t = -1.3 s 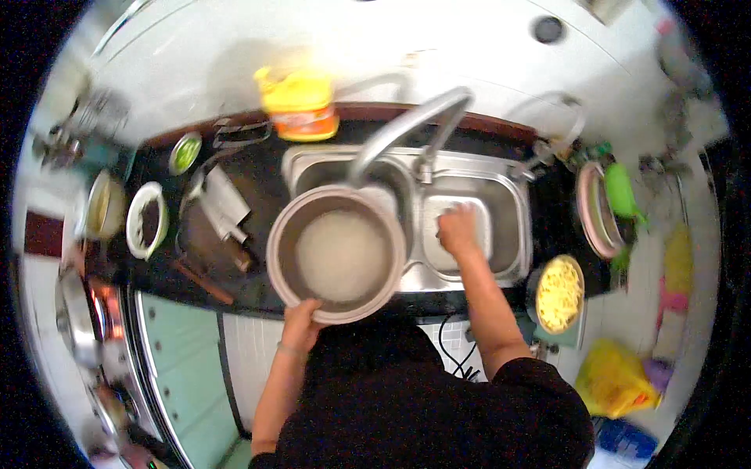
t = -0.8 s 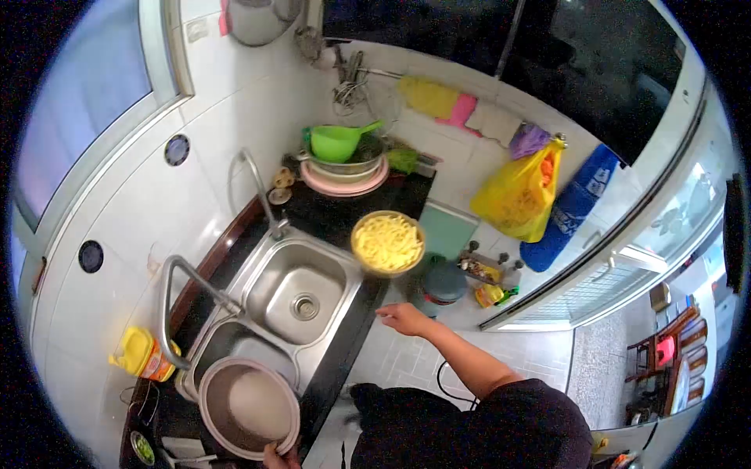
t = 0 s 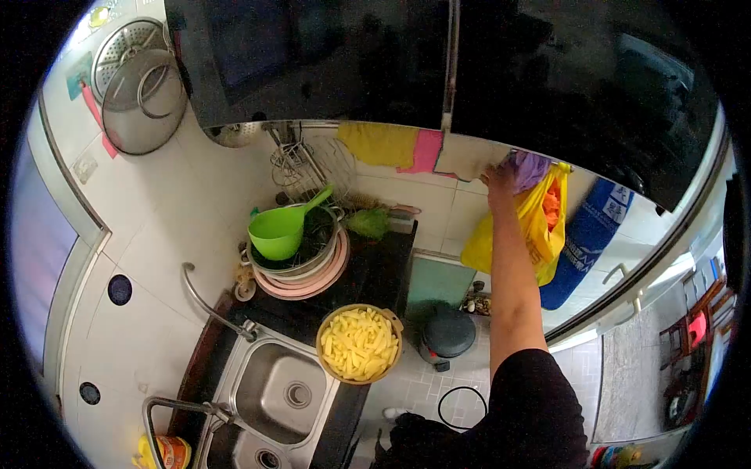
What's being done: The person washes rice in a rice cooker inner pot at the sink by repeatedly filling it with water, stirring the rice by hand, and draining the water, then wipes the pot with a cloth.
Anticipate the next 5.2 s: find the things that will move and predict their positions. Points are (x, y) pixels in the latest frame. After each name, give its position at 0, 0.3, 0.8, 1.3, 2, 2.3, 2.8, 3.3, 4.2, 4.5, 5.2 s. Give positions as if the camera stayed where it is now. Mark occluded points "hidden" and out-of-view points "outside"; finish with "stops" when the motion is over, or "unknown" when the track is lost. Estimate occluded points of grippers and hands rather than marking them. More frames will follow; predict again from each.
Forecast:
white cloth with teal edge: hidden hidden (410, 318) (326, 398) outside outside outside outside hidden hidden hidden

